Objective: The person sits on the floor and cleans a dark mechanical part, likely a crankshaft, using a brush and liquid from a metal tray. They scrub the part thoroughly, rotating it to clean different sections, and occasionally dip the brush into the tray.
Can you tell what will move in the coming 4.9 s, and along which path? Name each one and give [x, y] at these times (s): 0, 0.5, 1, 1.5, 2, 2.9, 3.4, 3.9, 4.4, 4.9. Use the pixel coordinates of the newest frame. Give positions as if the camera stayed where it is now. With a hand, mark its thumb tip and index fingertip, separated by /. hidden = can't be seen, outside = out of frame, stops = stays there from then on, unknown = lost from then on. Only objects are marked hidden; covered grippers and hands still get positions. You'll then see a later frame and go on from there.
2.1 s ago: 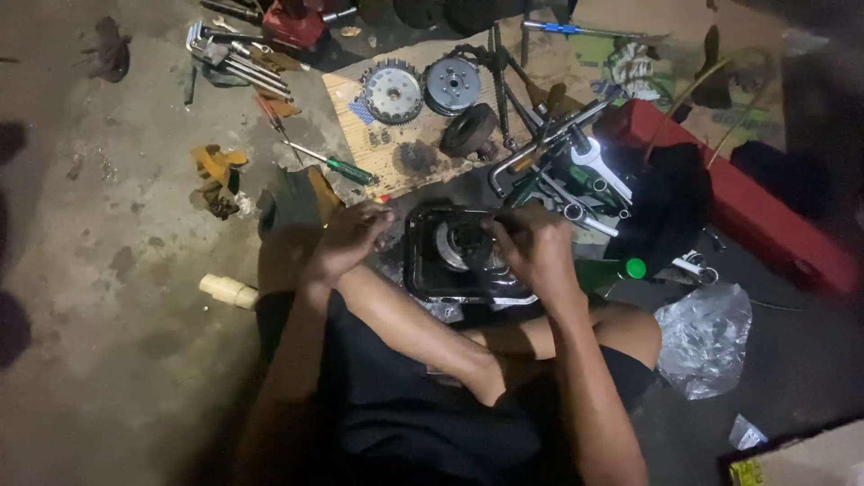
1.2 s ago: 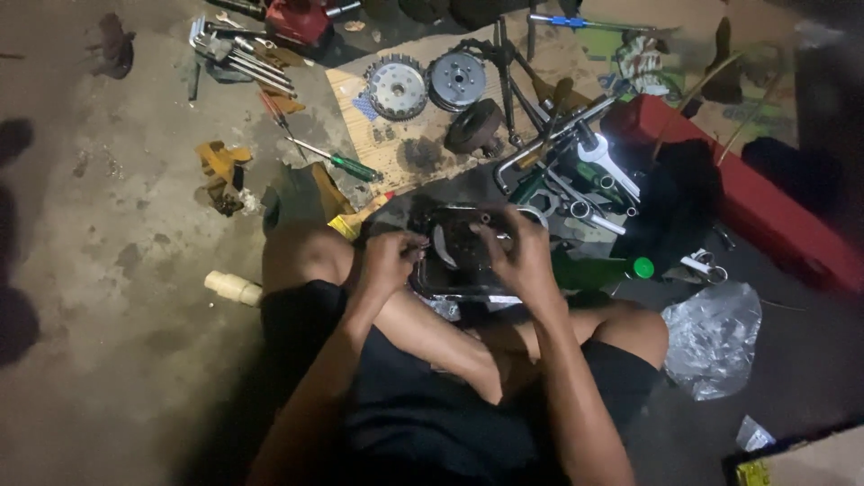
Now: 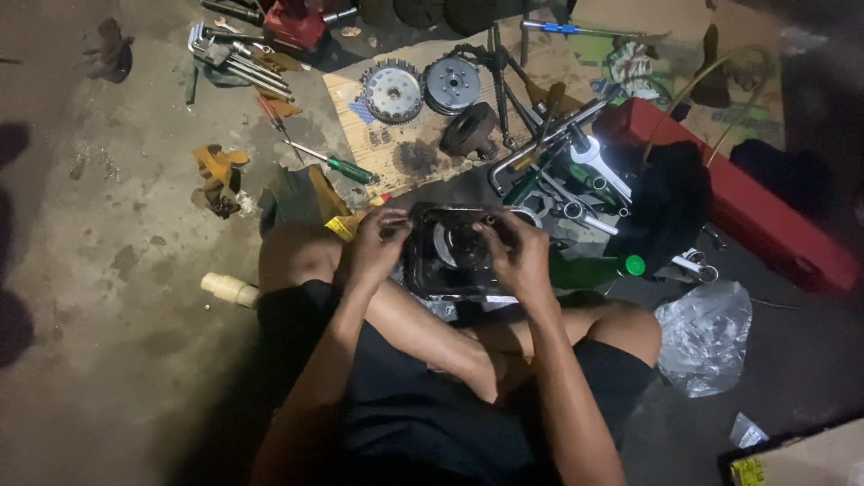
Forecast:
dark metal crankshaft: [463, 242] [466, 241] [466, 240] [461, 244] [467, 246] [442, 232] [450, 237] [456, 243] [458, 248] [469, 247]
dark cleaning brush: [506, 236] [509, 234] [515, 232] [502, 236] [501, 242] [514, 256] [522, 251] [533, 251] [530, 263] [531, 266]
green plastic bottle: [594, 270] [594, 270] [594, 270] [594, 270] [594, 270] [594, 270] [594, 270] [624, 282] [603, 278] [603, 278]
left hand: [411, 227]/[404, 218] [443, 266]/[409, 251] [466, 327]/[480, 317] [429, 243]/[417, 220] [470, 272]/[462, 211] [412, 205]/[416, 200] [405, 208]/[408, 217] [410, 215]/[412, 227] [413, 223]/[419, 228] [420, 223]/[431, 228]
right hand: [483, 228]/[480, 224] [484, 223]/[486, 222] [490, 224]/[492, 220] [479, 226]/[476, 223] [480, 235]/[476, 233] [514, 259]/[517, 259] [524, 257]/[524, 262] [525, 248]/[541, 248] [526, 260]/[534, 267] [539, 263]/[543, 274]

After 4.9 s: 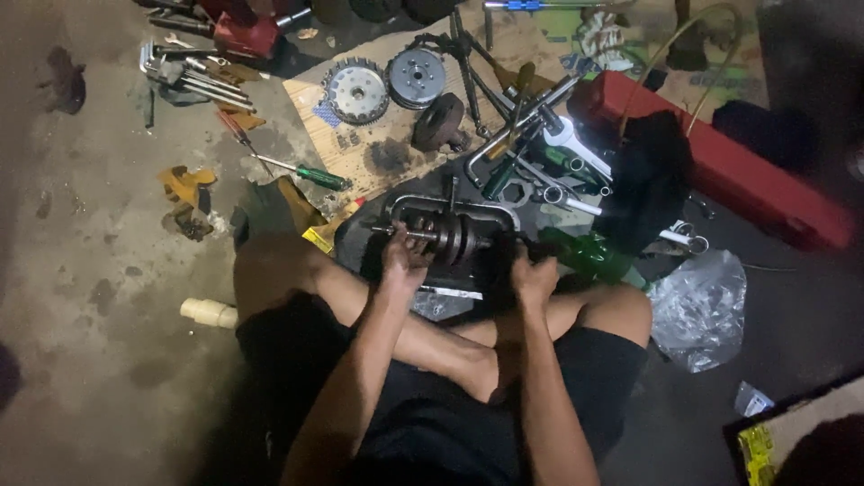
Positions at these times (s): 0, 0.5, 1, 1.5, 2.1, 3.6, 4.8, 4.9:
dark metal crankshaft: [450, 238] [445, 235] [441, 237] [441, 237] [441, 238] [445, 238] [429, 243] [433, 244]
dark cleaning brush: [516, 250] [518, 248] [517, 262] [508, 266] [500, 244] [449, 272] [474, 206] [484, 195]
left hand: [399, 218]/[411, 221] [404, 225]/[410, 227] [384, 216]/[390, 221] [371, 210]/[379, 196] [433, 263]/[429, 235] [417, 281]/[429, 239] [442, 268]/[421, 240] [443, 267]/[422, 239]
right hand: [523, 246]/[529, 256] [526, 237]/[532, 248] [529, 252]/[540, 259] [513, 253]/[527, 254] [489, 245]/[494, 231] [437, 273]/[432, 253] [466, 218]/[469, 213] [470, 209]/[473, 199]

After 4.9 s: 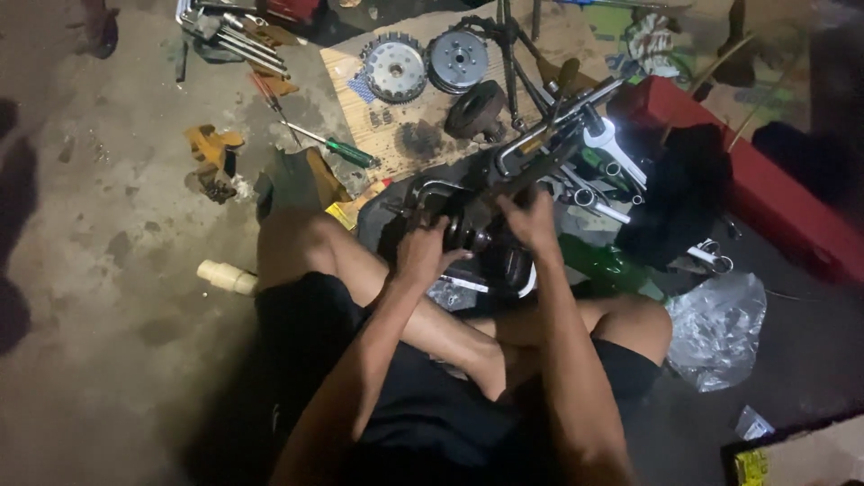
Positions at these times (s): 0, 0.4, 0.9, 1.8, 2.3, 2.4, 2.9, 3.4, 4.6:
dark cleaning brush: [516, 186] [517, 193] [516, 173] [507, 194] [550, 209] [541, 210] [545, 227] [545, 241] [534, 239]
left hand: [464, 256]/[445, 225] [463, 257]/[445, 223] [475, 255]/[447, 225] [481, 255]/[445, 222] [445, 255]/[442, 225] [445, 257]/[442, 227] [458, 262]/[448, 224] [470, 250]/[452, 220] [468, 247]/[455, 219]
right hand: [501, 200]/[504, 189] [508, 197]/[510, 194] [494, 191]/[498, 179] [492, 203]/[496, 198] [541, 213]/[553, 200] [527, 216]/[534, 206] [537, 231]/[548, 227] [528, 241]/[538, 231] [512, 235]/[518, 225]

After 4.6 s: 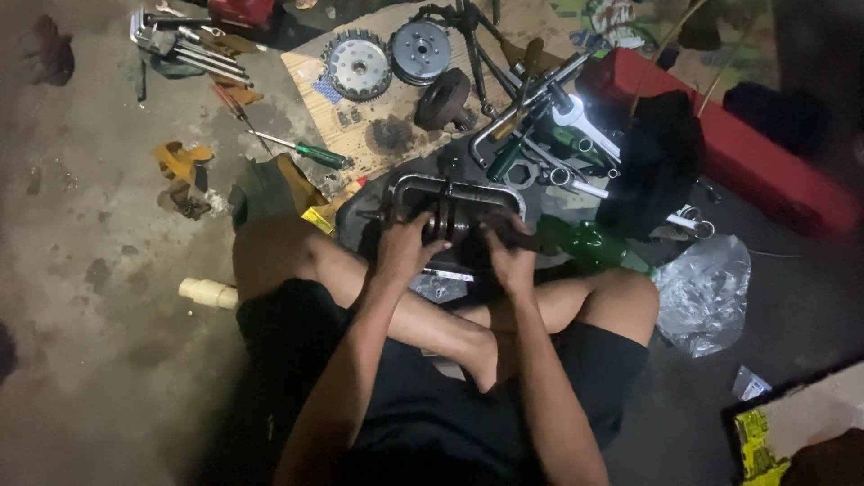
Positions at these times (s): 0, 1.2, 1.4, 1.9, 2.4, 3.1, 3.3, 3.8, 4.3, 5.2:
dark cleaning brush: [509, 234] [500, 237] [497, 239] [496, 240] [480, 249] [508, 233] [477, 231] [398, 216] [415, 252] [414, 243]
left hand: [446, 247]/[431, 220] [443, 231]/[434, 207] [440, 224]/[437, 196] [448, 214]/[439, 189] [431, 209]/[427, 193] [391, 207]/[393, 196] [382, 206]/[385, 185] [374, 185]/[376, 182] [381, 191]/[384, 184] [380, 193]/[382, 187]
right hand: [487, 231]/[492, 221] [480, 224]/[485, 218] [478, 231]/[482, 224] [476, 227]/[480, 220] [475, 266]/[476, 259] [496, 233]/[501, 222] [461, 230]/[471, 212] [389, 234]/[393, 201] [411, 274]/[418, 234] [414, 249]/[420, 225]

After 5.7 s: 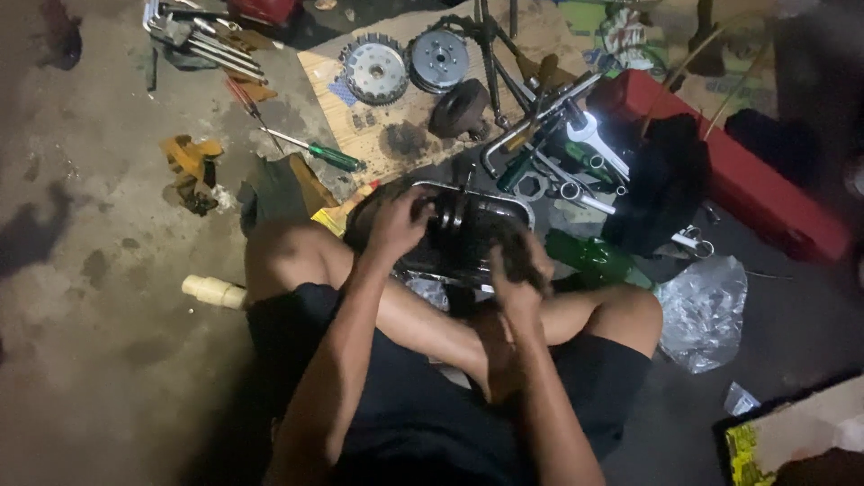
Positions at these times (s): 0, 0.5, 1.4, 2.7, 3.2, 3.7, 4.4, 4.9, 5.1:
dark cleaning brush: [514, 254] [508, 259] [514, 250] [513, 244] [504, 244] [512, 222] [517, 231] stops
left hand: [430, 210]/[424, 203] [436, 228]/[431, 206] [437, 224]/[425, 200] [431, 211]/[419, 200] [431, 211]/[418, 198] [440, 228]/[429, 214] [434, 228]/[427, 212] [442, 218]/[423, 205] [443, 215]/[425, 207]
right hand: [492, 242]/[502, 238] [493, 263]/[498, 250] [513, 253]/[518, 238] [507, 246]/[511, 234] [499, 240]/[509, 233] [508, 217]/[522, 213] [509, 227]/[517, 218] [509, 235]/[514, 215] [506, 235]/[512, 217]

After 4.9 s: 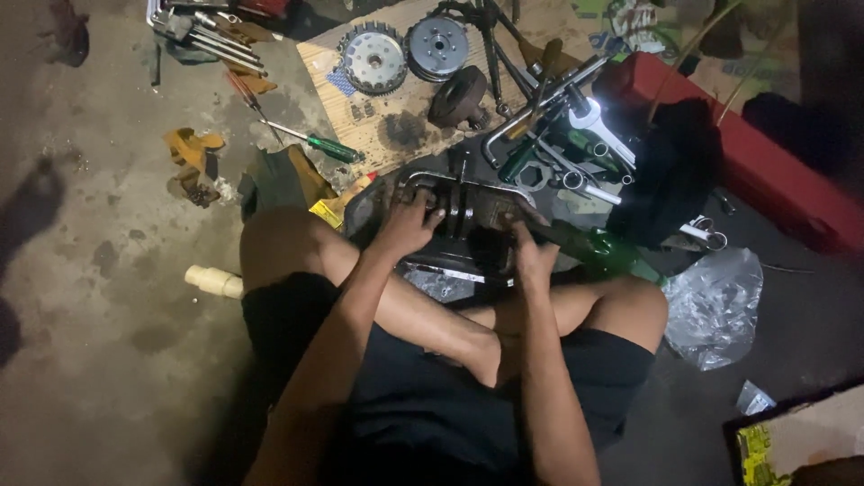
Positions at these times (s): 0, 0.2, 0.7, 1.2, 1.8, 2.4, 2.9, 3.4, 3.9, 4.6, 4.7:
dark cleaning brush: [518, 220] [518, 221] [520, 221] [522, 224] [429, 246] [423, 233] [406, 215] [416, 229] stops
left hand: [443, 207]/[426, 194] [445, 205]/[428, 197] [442, 206]/[427, 197] [437, 205]/[422, 178] [390, 169]/[390, 159] [384, 186]/[385, 173] stops
right hand: [511, 224]/[517, 204] [508, 224]/[514, 207] [506, 220]/[514, 207] [512, 223]/[523, 213] [434, 271]/[433, 250] [431, 240]/[437, 214] [403, 232]/[402, 212] [422, 243]/[418, 216] [426, 243]/[423, 223] [415, 241]/[412, 219] [422, 243]/[419, 222]

